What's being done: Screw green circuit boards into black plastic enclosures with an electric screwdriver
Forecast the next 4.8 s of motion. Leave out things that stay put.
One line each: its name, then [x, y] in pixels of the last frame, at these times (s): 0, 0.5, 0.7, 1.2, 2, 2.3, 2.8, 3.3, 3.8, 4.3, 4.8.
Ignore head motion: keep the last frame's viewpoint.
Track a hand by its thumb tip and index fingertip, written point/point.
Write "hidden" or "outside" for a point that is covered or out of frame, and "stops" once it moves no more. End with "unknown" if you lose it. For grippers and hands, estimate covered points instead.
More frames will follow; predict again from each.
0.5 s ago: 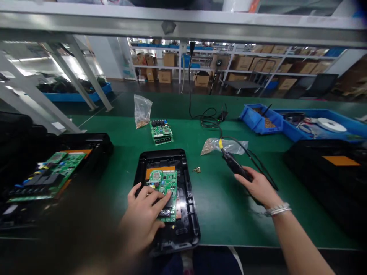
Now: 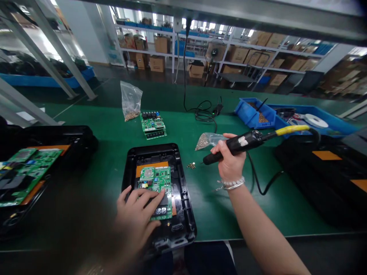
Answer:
green circuit board: [155, 191] [154, 191] [152, 191] [147, 194] [147, 194] [147, 194] [153, 194] [155, 195] [150, 191] [154, 193] [153, 194]
black electric screwdriver: [235, 147] [210, 147] [212, 146] [238, 151] [226, 180] [221, 184] [233, 185] [242, 189] [239, 190] [225, 194] [210, 211]
small brass screw: hidden hidden hidden [170, 172] [161, 203] [157, 204] [169, 199] [183, 196] [182, 197] [175, 203] hidden
left hand: [154, 215]/[165, 193] [159, 217]/[163, 194] [159, 215]/[160, 193] [166, 190]/[167, 176] [168, 201]/[169, 203] [163, 201]/[167, 204] [159, 227]/[156, 191] [158, 223]/[158, 201] [154, 219]/[152, 198] [154, 221]/[156, 200] [156, 218]/[157, 200]
right hand: [219, 142]/[226, 136] [196, 145]/[201, 142] [199, 144]/[203, 140] [232, 144]/[230, 137] [245, 174]/[231, 161] [242, 177]/[228, 164] [268, 177]/[248, 163] [272, 184]/[262, 168] [269, 186]/[256, 169] [244, 188]/[238, 173] [219, 216]/[223, 197]

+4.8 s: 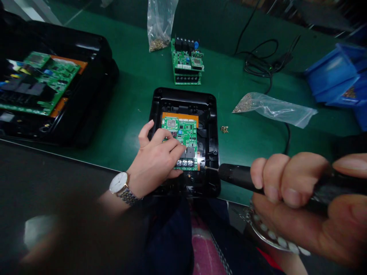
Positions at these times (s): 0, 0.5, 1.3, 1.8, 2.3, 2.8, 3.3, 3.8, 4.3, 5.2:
black electric screwdriver: [304, 187] [269, 183] [240, 192] [339, 116] [299, 98] [299, 95] [295, 96] [355, 77] hidden [221, 85]
small brass screw: hidden hidden hidden hidden hidden hidden hidden [200, 117] [160, 135] [141, 135]
left hand: [179, 166]/[183, 150] [179, 170]/[183, 150] [179, 170]/[181, 152] [179, 168]/[184, 149] [179, 165]/[185, 148] [179, 165]/[184, 148] [179, 166]/[185, 149] [179, 149]/[179, 133] [168, 141]/[170, 141] [160, 141]/[156, 142]
right hand: [358, 207]/[353, 177] [271, 186]/[281, 166] [205, 186]/[218, 173] [332, 101]/[355, 86] [275, 90]/[281, 88] [272, 89]/[279, 86] [269, 88]/[275, 87] outside/[354, 47] unknown

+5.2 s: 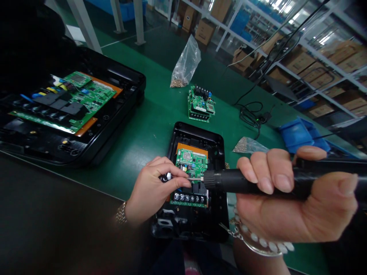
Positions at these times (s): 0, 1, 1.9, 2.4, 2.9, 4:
black electric screwdriver: [292, 180] [247, 118] [213, 114] [204, 117] [211, 116] [211, 111]
small brass screw: [189, 179] [175, 135] hidden hidden hidden hidden
left hand: [189, 179]/[187, 180] [182, 166]/[177, 156] [183, 171]/[179, 153] stops
right hand: [351, 178]/[310, 157] [256, 99]/[250, 97] [197, 114]/[201, 109] [184, 118]/[192, 115] [189, 121]/[196, 114] [185, 116]/[191, 112]

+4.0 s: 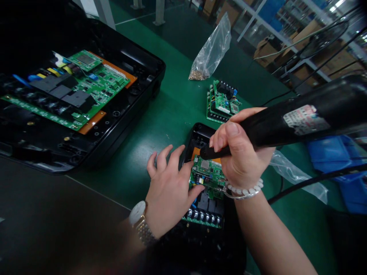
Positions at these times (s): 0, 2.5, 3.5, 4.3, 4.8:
black electric screwdriver: [278, 126] outside outside outside outside
small brass screw: hidden hidden hidden [325, 207] [325, 220]
left hand: [200, 185]/[194, 164] [205, 184]/[194, 167] [202, 181]/[189, 165] [270, 205]/[262, 182] [293, 210]/[279, 206]
right hand: [228, 127]/[235, 120] outside [340, 190]/[343, 187] outside unknown

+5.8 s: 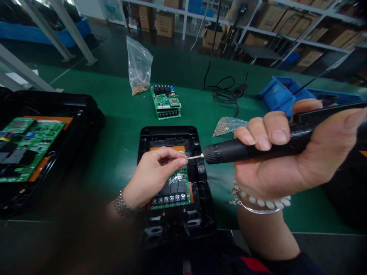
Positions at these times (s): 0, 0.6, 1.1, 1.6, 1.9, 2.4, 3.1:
black electric screwdriver: [292, 136] [264, 123] [249, 116] [233, 110] [219, 110] [211, 113] [203, 115]
small brass screw: [188, 158] [176, 151] [177, 149] hidden hidden hidden hidden
left hand: [190, 160]/[186, 161] [179, 151]/[179, 159] [179, 154]/[177, 152] [175, 173]/[154, 138] [167, 174]/[147, 147] [166, 173]/[150, 148] [166, 173]/[151, 149]

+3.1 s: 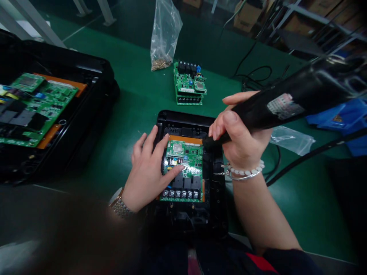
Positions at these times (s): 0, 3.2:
left hand: [181, 165]/[168, 136] [165, 232]/[163, 209]

